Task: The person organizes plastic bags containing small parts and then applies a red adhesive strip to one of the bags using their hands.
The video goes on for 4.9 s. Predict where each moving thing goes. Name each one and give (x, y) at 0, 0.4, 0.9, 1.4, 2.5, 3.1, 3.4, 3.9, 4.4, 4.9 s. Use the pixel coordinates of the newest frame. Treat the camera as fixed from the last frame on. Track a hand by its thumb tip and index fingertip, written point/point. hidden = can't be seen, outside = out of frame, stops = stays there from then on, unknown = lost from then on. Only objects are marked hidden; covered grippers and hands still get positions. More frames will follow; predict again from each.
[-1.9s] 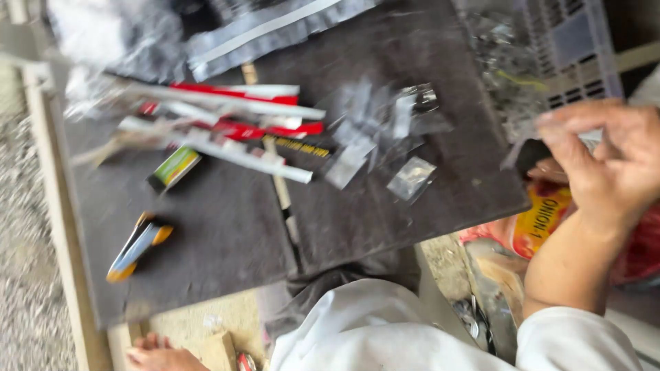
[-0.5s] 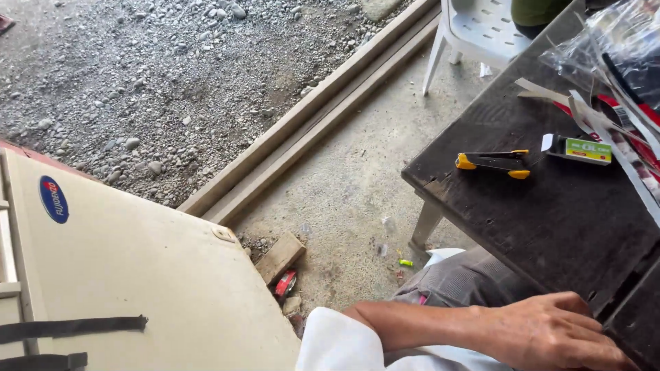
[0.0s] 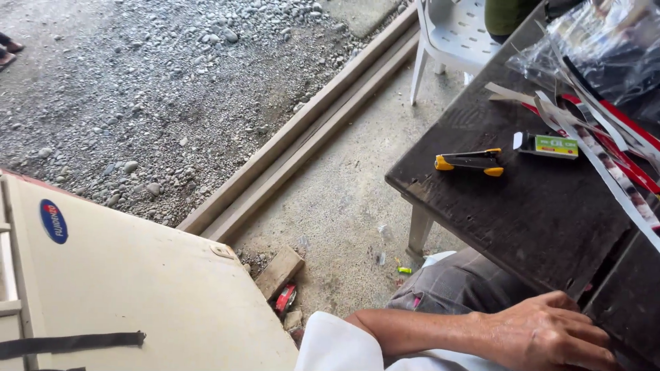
pale printed cardboard strip with red tip: hidden hidden hidden (632, 161) outside outside outside hidden hidden hidden
small clear bag of dark bits: hidden hidden hidden hidden outside (586, 312) (606, 346) (626, 364) (632, 358) outside
left hand: outside/(609, 364) (585, 369)/(610, 361) outside/(622, 357) (620, 184)/(639, 184) outside outside outside (649, 159)/outside outside outside

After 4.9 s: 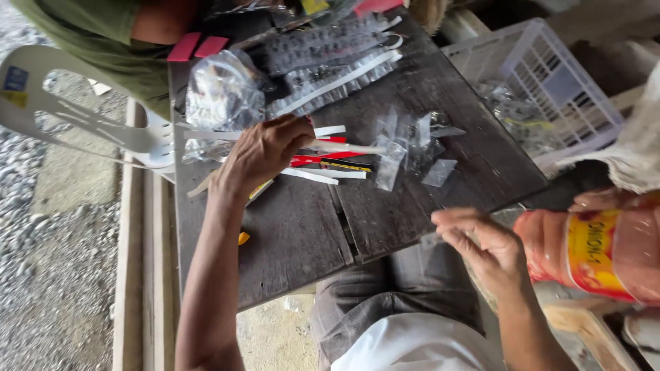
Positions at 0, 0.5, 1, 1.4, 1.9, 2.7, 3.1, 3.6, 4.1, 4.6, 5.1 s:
red and white cardboard strip: (299, 142) (328, 245) (373, 294) (394, 289) (262, 323) (367, 211) (342, 215) (270, 255) (289, 220) (327, 221) (335, 223)
small clear bag of dark bits: (433, 239) (416, 288) (433, 257) (449, 247) (410, 264) (382, 285) (385, 290) (383, 294) (372, 297) (372, 305) (377, 288)
left hand: (308, 137)/(309, 138) (353, 256)/(355, 257) (302, 327)/(312, 325) outside/(381, 354) (329, 297)/(335, 294) (377, 282)/(369, 277) (374, 288)/(367, 288) (373, 291)/(370, 288) (362, 289)/(354, 288) (369, 287)/(357, 280) (377, 293)/(364, 282)
right hand: (443, 236)/(435, 233) (428, 283)/(421, 277) (450, 258)/(440, 251) (440, 260)/(435, 248) (419, 257)/(411, 257) (386, 284)/(381, 277) (375, 295)/(378, 293) (371, 305)/(373, 298) (379, 296)/(375, 292) (378, 302)/(376, 299) (379, 298)/(378, 297)

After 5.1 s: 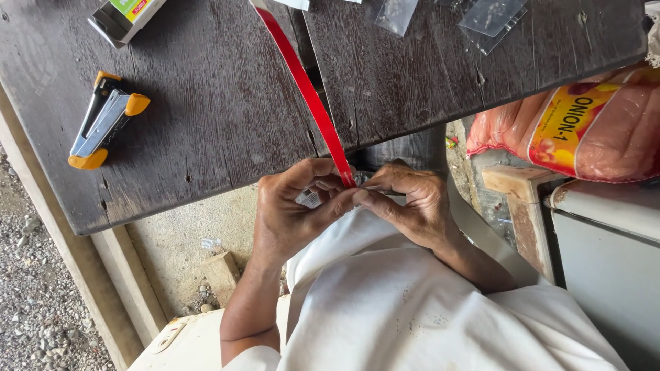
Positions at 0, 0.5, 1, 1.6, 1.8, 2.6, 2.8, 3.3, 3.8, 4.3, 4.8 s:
yellow and black stapler: (106, 121) (106, 121) (106, 121) (106, 121) (102, 118) (302, 209) (305, 200) (314, 202) (322, 201) (334, 203) (339, 198)
red and white cardboard strip: (301, 80) (302, 76) (299, 80) (295, 65) (294, 65) (309, 72) (304, 68) (305, 77) (307, 85) (310, 91) (304, 91)
small clear bag of dark bits: (360, 185) (358, 192) (351, 202) (351, 199) (348, 200) (365, 196) stops
left hand: (362, 197)/(344, 179) (358, 186)/(346, 162) (349, 192)/(337, 161) (154, 132)/(67, 87) (135, 127)/(99, 95) (302, 218)/(310, 188) (306, 211)/(310, 180) (322, 213)/(319, 186) (331, 216)/(328, 182) (341, 216)/(338, 182) (346, 210)/(341, 181)
right hand: (361, 197)/(359, 194) (359, 199)/(356, 192) (356, 198)/(358, 195) (362, 192)/(356, 197) (361, 193)/(354, 198) (375, 188)/(369, 195) (374, 186)/(366, 193) (366, 189)/(369, 192) (367, 190)/(369, 193) (364, 192)/(365, 194) (367, 187)/(368, 189)

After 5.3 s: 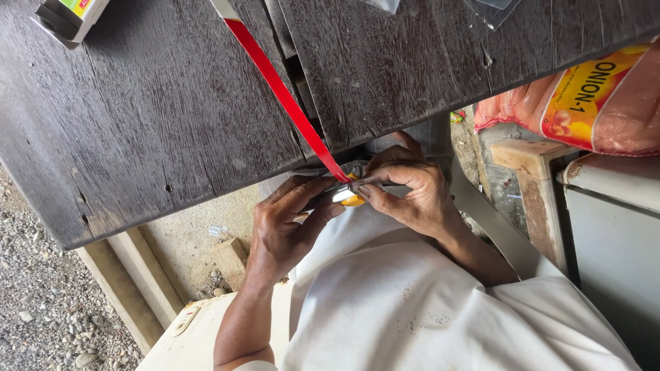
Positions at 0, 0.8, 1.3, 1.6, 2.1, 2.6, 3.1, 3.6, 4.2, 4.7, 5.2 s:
yellow and black stapler: (332, 197) (327, 194) (289, 216) (142, 191) (126, 119) (108, 123) stops
red and white cardboard strip: (274, 82) (265, 81) (249, 84) (250, 107) (265, 98) (262, 79) (275, 84) (281, 43) (264, 60) (282, 37) (287, 51)
small clear bag of dark bits: (360, 190) (367, 187) (360, 196) (350, 205) (347, 203) (353, 194) (354, 193) (359, 167) (352, 166) (371, 154) hidden
small clear bag of dark bits: (384, 4) (384, 4) (384, 4) (384, 4) (384, 4) (384, 4) (263, 176) (311, 216) (314, 204) (329, 191) (334, 199)
left hand: (346, 205)/(338, 181) (345, 195)/(341, 180) (298, 228)/(292, 199) (159, 204)/(106, 173) (156, 119)/(120, 88) (424, 36)/outside (293, 181)/(259, 176) (344, 231)/(312, 198) (335, 211)/(320, 187) (332, 195)/(330, 194) (338, 205)/(330, 189)
right hand: (361, 187)/(362, 184) (349, 204)/(346, 174) (357, 207)/(349, 177) (349, 200)/(351, 194) (348, 198)/(344, 198) (347, 184)/(344, 181) (346, 185)/(344, 181) (360, 158)/(351, 134) (357, 172)/(346, 158) (374, 159)/(363, 132) (356, 182)/(347, 166)

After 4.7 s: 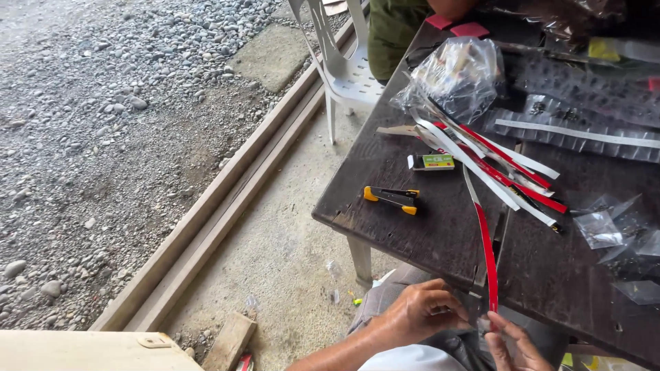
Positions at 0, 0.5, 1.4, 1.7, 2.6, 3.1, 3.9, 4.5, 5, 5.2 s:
yellow and black stapler: (391, 199) (391, 199) (391, 199) (391, 199) (391, 199) (391, 199) (391, 199) (391, 199) (395, 250) (427, 313)
red and white cardboard strip: (486, 235) (486, 241) (479, 244) (475, 246) (489, 246) (476, 253) (481, 255) (476, 248) (478, 243) (474, 243)
small clear bag of dark bits: (489, 332) hidden hidden hidden (485, 343) (480, 352) (479, 346) (483, 345) stops
small clear bag of dark bits: (464, 317) (464, 325) (460, 332) (460, 332) (452, 327) (452, 337) (473, 340) stops
left hand: (464, 321)/(466, 318) (466, 329)/(468, 316) (459, 328)/(462, 322) (464, 329)/(465, 326) (441, 321)/(443, 313) (443, 320)/(450, 320) (489, 324)/(488, 321) (425, 229)/(417, 204) (411, 262)/(414, 238) (437, 326)/(442, 299)
right hand: (491, 335)/(491, 315) (467, 340)/(469, 323) (470, 337)/(473, 324) (472, 339)/(472, 329) (491, 341)/(505, 319) (499, 351)/(492, 335) (482, 346)/(482, 337) (494, 342)/(489, 341) stops

